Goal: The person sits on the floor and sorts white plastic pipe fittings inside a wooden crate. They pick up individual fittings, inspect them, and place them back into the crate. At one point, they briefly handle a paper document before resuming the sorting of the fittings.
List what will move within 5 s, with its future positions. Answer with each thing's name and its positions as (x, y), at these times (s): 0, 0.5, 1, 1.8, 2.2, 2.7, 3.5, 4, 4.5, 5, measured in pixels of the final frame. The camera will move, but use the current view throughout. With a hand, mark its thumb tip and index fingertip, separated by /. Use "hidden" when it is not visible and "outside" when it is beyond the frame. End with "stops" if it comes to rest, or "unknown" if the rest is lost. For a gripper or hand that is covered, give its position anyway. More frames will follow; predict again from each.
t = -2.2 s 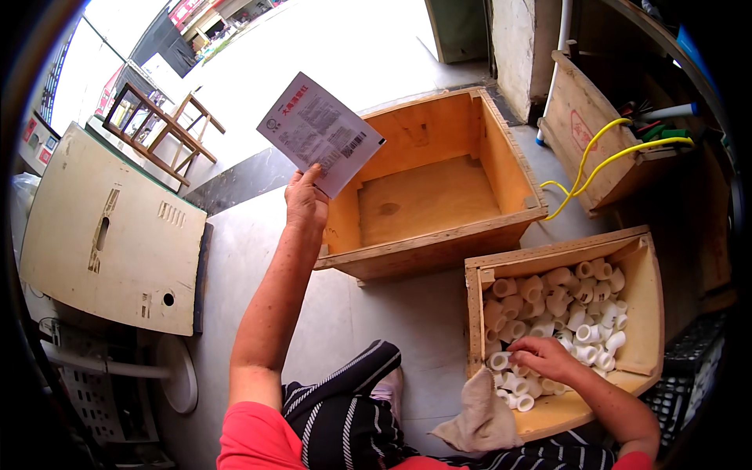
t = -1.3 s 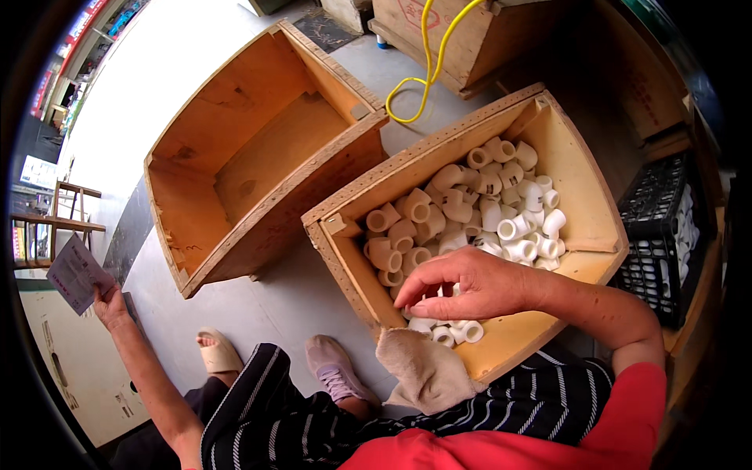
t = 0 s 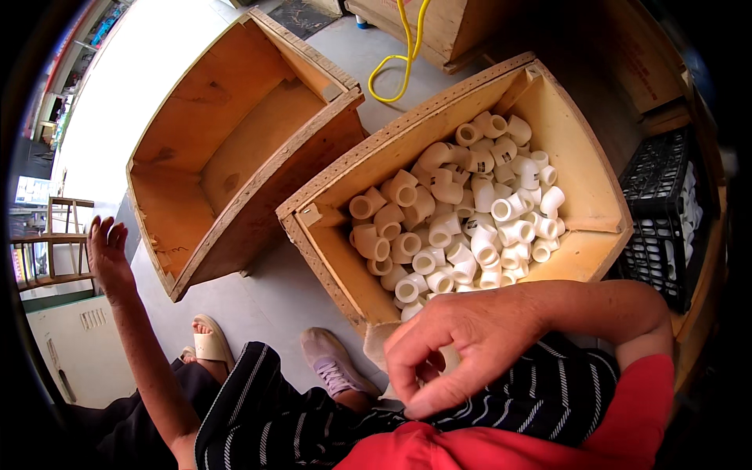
left hand: (93, 235)/(98, 220) (245, 197)/(244, 193) (295, 209)/(260, 156) (300, 219)/(266, 157) (302, 219)/(267, 159) (300, 217)/(268, 156) (302, 221)/(272, 159) (302, 219)/(270, 160) (298, 219)/(274, 162) (298, 216)/(276, 163)
right hand: (421, 415)/(424, 407) (428, 341)/(429, 329) (429, 334)/(430, 325) stops

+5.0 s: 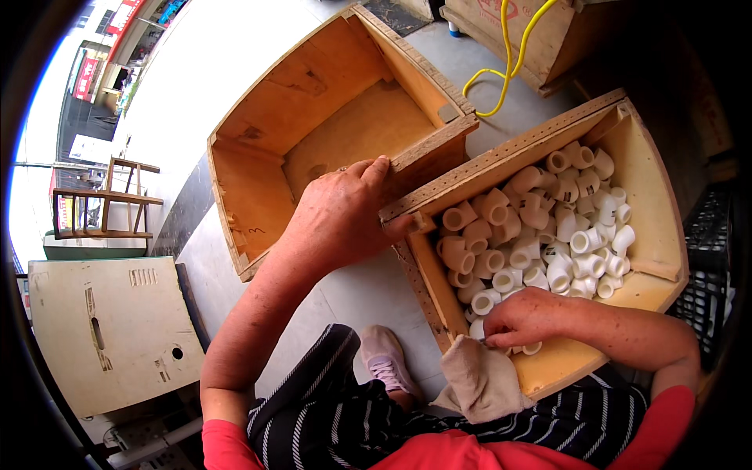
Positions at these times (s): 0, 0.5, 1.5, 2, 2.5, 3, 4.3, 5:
left hand: (399, 218)/(382, 163) (407, 221)/(408, 197) (405, 219)/(406, 199) (403, 219)/(405, 197) (404, 217)/(403, 200) (402, 219)/(401, 199) (394, 205)/(401, 195) (398, 199)/(400, 190)

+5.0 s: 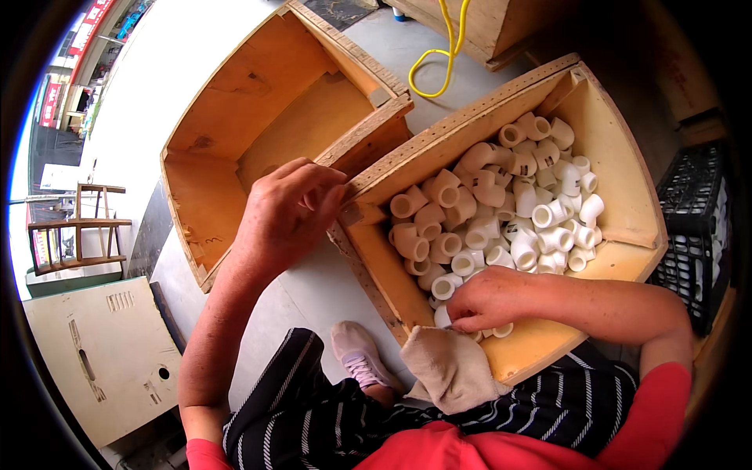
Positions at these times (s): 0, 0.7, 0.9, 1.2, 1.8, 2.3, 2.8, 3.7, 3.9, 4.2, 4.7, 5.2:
white plastic elbow pipe fitting: (549, 214) (549, 214) (549, 214) (549, 214) (549, 214) (549, 214) (546, 220) (551, 223) (557, 207) (550, 188) stops
left hand: (336, 192)/(338, 183) (338, 189)/(345, 180) (415, 301)/(429, 286) (457, 401)/(473, 349) (444, 401)/(439, 360) stops
right hand: (462, 325)/(463, 322) (463, 339)/(463, 324) (464, 326)/(470, 311) (506, 255)/(508, 241) (553, 191)/(554, 187) (548, 204)/(550, 196) (552, 211)/(552, 200) (558, 226)/(549, 205) (562, 208)/(554, 188) (561, 184)/(554, 168) (556, 184)/(550, 167) (554, 187)/(546, 167)

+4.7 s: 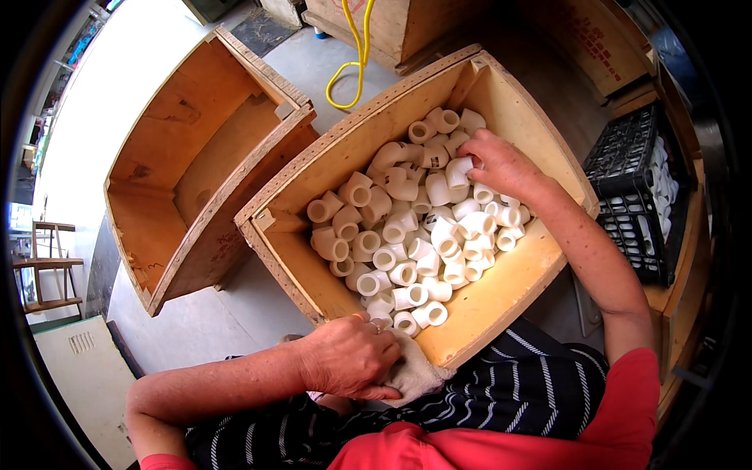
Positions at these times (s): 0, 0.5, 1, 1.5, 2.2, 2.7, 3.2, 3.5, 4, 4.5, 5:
white plastic elbow pipe fitting: (444, 240) (444, 240) (444, 240) (444, 240) (444, 240) (444, 240) (444, 240) (444, 240) (444, 240) (445, 236) (449, 211)
right hand: (473, 171)/(466, 156) (472, 175)/(461, 157) (471, 176)/(460, 157) (472, 165)/(461, 148) (431, 161)/(445, 148) (439, 155)/(443, 146) (444, 199)/(438, 171) (440, 193)/(440, 163) (442, 187)/(438, 166) (461, 230)/(442, 218) (462, 192)/(450, 182)

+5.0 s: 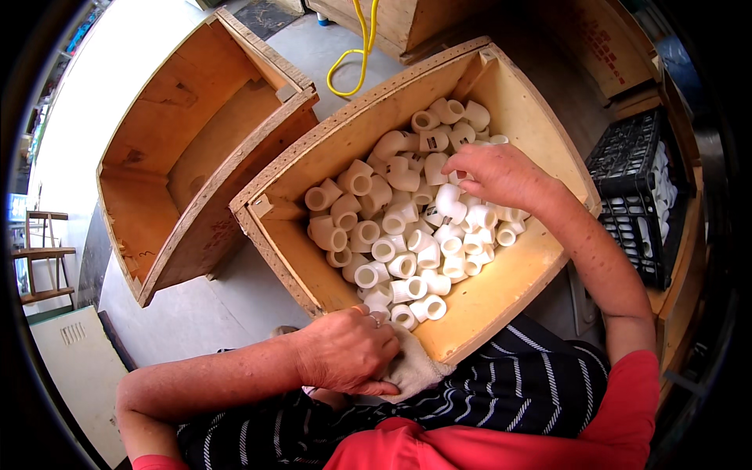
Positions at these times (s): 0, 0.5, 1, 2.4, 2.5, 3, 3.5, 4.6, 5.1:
white plastic elbow pipe fitting: (488, 158) (488, 158) (488, 158) (484, 147) (481, 143) (481, 149) stops
right hand: (464, 185)/(452, 174) (490, 158)/(484, 147) (503, 161)/(500, 146) (483, 164)/(488, 136) (482, 158)/(490, 133) (481, 143)/(491, 140) (483, 146)/(491, 137) (491, 159)/(496, 141) (489, 163)/(484, 135)

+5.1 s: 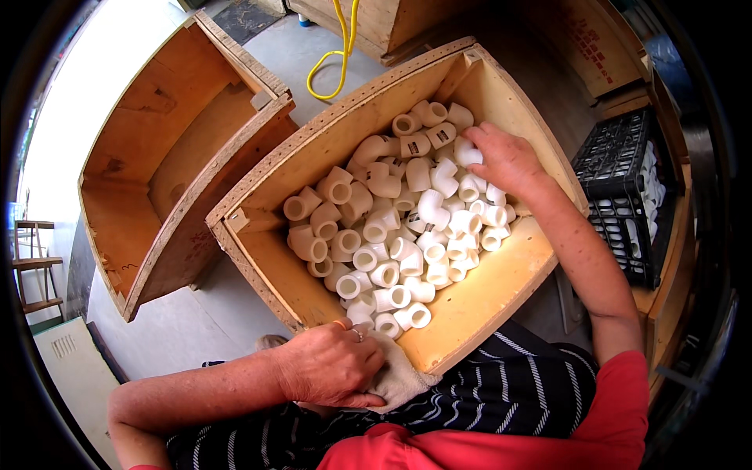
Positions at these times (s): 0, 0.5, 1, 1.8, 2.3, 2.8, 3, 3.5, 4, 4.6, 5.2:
left hand: (382, 405)/(364, 360) (380, 401)/(360, 361) (379, 402)/(359, 360) (381, 402)/(360, 361) (381, 402)/(362, 360) (381, 401)/(360, 360) (381, 402)/(358, 361) (382, 402)/(363, 361) (381, 404)/(379, 351) (387, 400)/(428, 375) (383, 390)/(434, 371)
right hand: (475, 166)/(469, 137) (469, 161)/(475, 134) (471, 164)/(468, 136) (465, 163)/(467, 135) (465, 161)/(467, 135) (464, 159)/(469, 138) (464, 159)/(470, 139) (465, 150)/(470, 134) (431, 168)/(431, 153) (394, 249)/(390, 236) (365, 288)/(350, 282)

